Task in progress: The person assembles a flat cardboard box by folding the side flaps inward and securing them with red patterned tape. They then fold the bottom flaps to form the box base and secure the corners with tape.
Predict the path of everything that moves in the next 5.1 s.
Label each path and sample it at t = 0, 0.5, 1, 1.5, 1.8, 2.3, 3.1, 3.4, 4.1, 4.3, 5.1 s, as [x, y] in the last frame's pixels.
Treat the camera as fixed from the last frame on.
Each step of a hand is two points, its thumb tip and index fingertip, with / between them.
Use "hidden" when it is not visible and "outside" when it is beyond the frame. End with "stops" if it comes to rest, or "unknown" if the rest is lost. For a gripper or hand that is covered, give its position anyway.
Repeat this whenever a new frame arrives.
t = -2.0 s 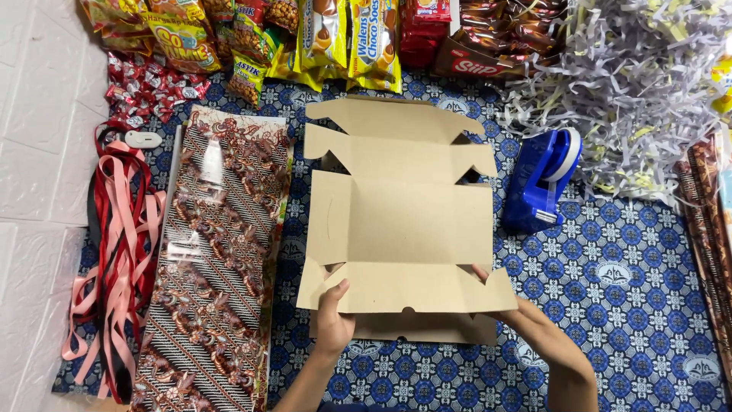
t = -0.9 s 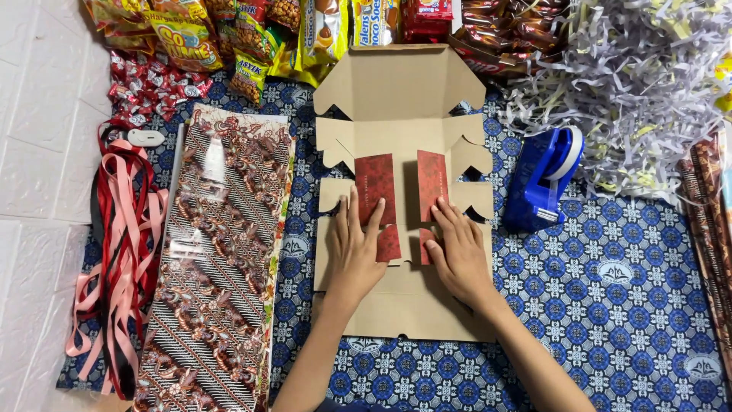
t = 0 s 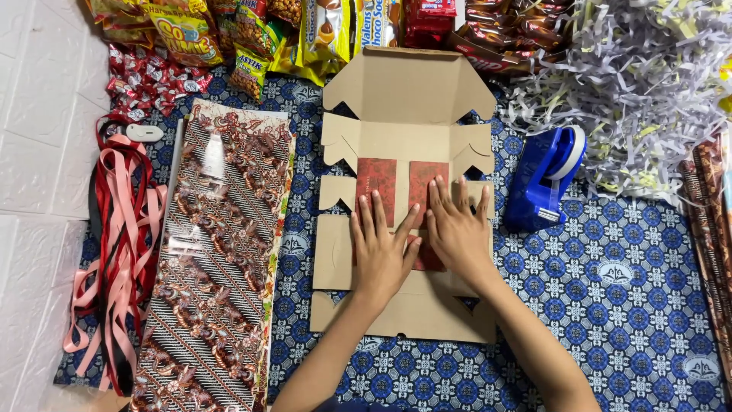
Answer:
left hand: [420, 239]/[419, 203] [420, 238]/[416, 202] [417, 238]/[414, 201] [419, 236]/[414, 199] [419, 236]/[413, 200] [418, 235]/[413, 198] [412, 236]/[406, 201] [409, 231]/[404, 197] [414, 237]/[409, 202] stops
right hand: [429, 212]/[430, 183] [425, 234]/[431, 204] [427, 216]/[430, 188] [428, 193]/[431, 165] [430, 247]/[433, 219] [435, 296]/[436, 273] [356, 197]/[360, 170] [355, 208]/[356, 179] [412, 204]/[393, 162] [418, 237]/[414, 198] [341, 282]/[324, 268]

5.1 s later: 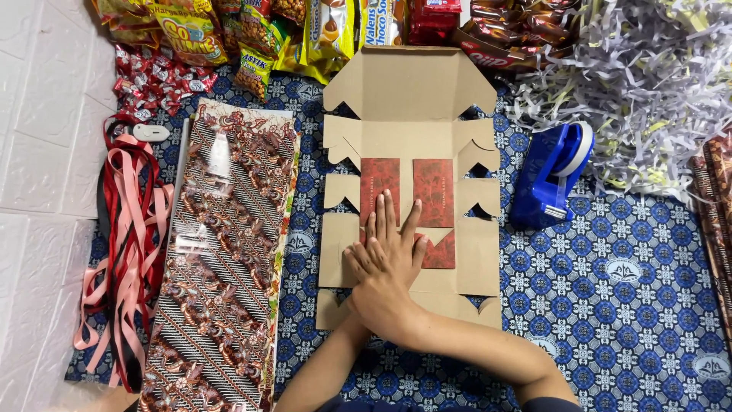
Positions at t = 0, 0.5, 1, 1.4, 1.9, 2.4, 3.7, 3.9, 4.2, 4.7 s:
brown cardboard box with red patterned exterior: [407, 160] [406, 185] [409, 197] stops
left hand: [425, 237]/[419, 201] [416, 258]/[406, 224] [374, 200]/[356, 177] [355, 185]/[327, 166] [401, 190]/[382, 158] [433, 211]/[413, 171] [428, 211]/[414, 166] [427, 212]/[416, 166] [434, 213]/[421, 178] [434, 215]/[422, 175]
right hand: [347, 281]/[329, 267] [401, 238]/[392, 225] [501, 174]/[490, 165] [499, 176]/[498, 165] [464, 190]/[453, 168] [439, 196]/[443, 170] [443, 171]/[454, 155] [446, 164]/[455, 149] [450, 170]/[459, 153] [424, 199]/[438, 177]

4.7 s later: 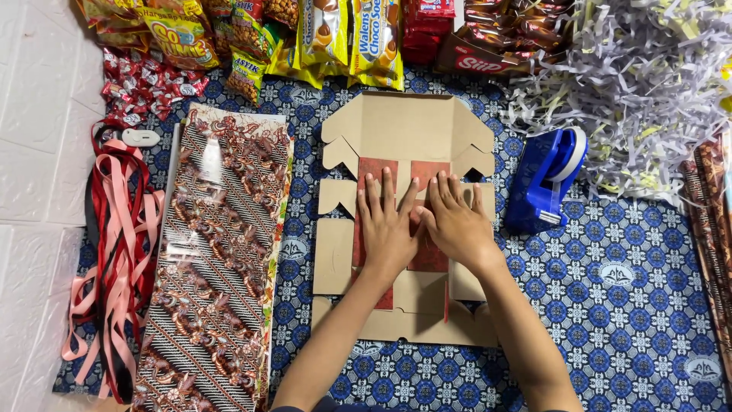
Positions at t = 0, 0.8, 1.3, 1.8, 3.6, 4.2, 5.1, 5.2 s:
brown cardboard box with red patterned exterior: [404, 203] [404, 201] [404, 200] [405, 199] [404, 200] [405, 202] [407, 224] [409, 233]
left hand: [429, 220]/[416, 180] [423, 216]/[417, 180] [417, 228]/[412, 193] unknown
right hand: [418, 204]/[433, 181] [426, 188]/[436, 168] [372, 195]/[374, 172] [356, 196]/[357, 171] [360, 198]/[359, 176] [455, 185]/[453, 178] [455, 209]/[464, 179] [451, 219]/[459, 195]

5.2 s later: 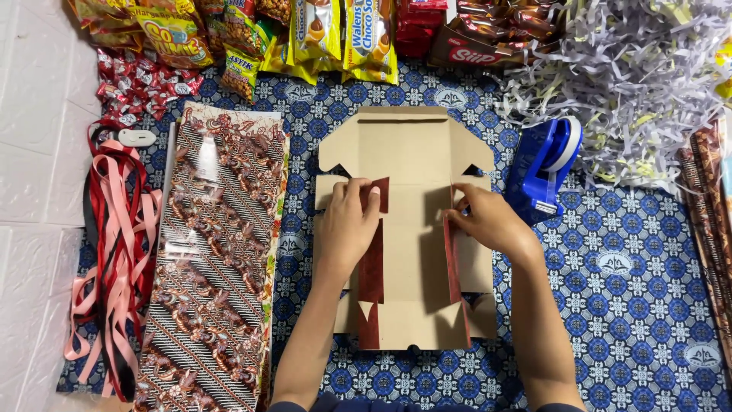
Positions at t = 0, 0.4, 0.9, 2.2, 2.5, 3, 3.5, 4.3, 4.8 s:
left hand: [373, 192]/[368, 183] [335, 178]/[314, 165] [352, 179]/[338, 156] [423, 202]/[414, 166] [421, 204]/[414, 166] [422, 202]/[413, 166] [414, 204]/[401, 174] [413, 212]/[401, 182] [411, 211]/[399, 186]
right hand: [447, 210]/[455, 186] [478, 209]/[472, 191] [490, 175]/[492, 152] [433, 149]/[436, 127] [431, 159]/[433, 139] [436, 175]/[435, 156] [364, 162]/[359, 143] [360, 149]/[358, 126] [366, 195]/[363, 179]

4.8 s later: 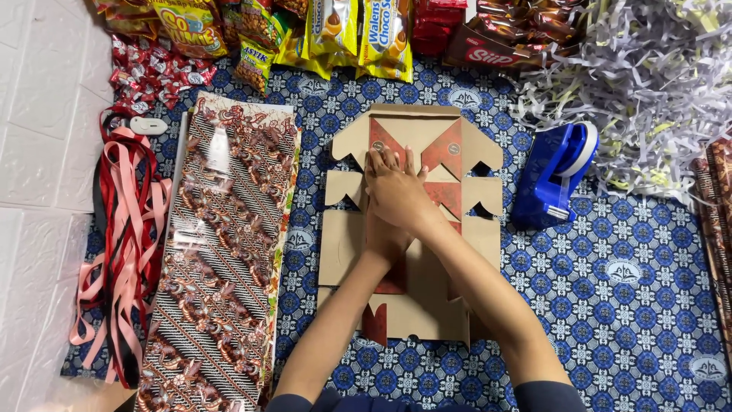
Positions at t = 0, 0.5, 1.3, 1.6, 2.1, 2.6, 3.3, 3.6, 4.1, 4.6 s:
left hand: [421, 211]/[410, 185] [408, 212]/[408, 183] [359, 254]/[365, 226] [372, 260]/[367, 225] [373, 264]/[370, 222] [365, 255]/[366, 216] [349, 251]/[339, 213] [350, 249]/[339, 215] [347, 252]/[349, 242] [351, 252]/[353, 254]
right hand: [375, 192]/[372, 176] [447, 228]/[434, 211] [466, 357]/[471, 275] [468, 321]/[473, 260] [458, 270]/[456, 265] [375, 285]/[379, 276] [362, 303]/[364, 274] [364, 306]/[365, 274] [368, 296]/[368, 272] [370, 282]/[372, 270]

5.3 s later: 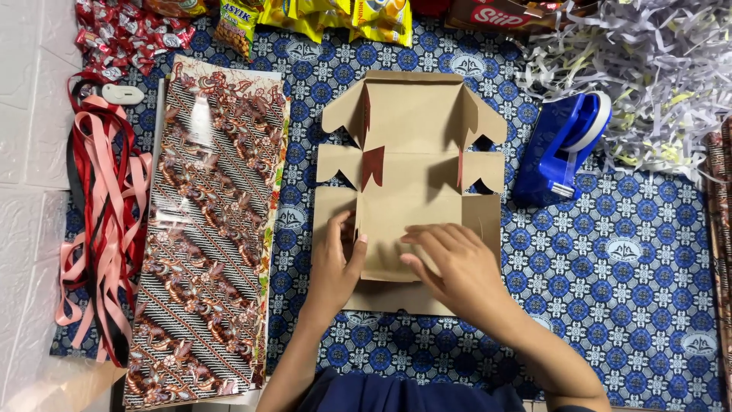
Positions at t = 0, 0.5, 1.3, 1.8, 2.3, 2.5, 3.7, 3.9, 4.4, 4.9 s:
left hand: [361, 238]/[349, 214] [452, 242]/[455, 219] [473, 234]/[469, 215] [472, 234]/[468, 214] [476, 232]/[467, 218] [476, 232]/[466, 218] [473, 231]/[461, 213] stops
right hand: [404, 257]/[405, 242] [466, 245]/[484, 235] [504, 255]/[502, 231] [509, 254]/[502, 230] [512, 264]/[499, 238] [511, 263]/[495, 238] [502, 257]/[483, 242] [501, 258]/[485, 242] [500, 257]/[483, 243] [495, 259]/[482, 245]

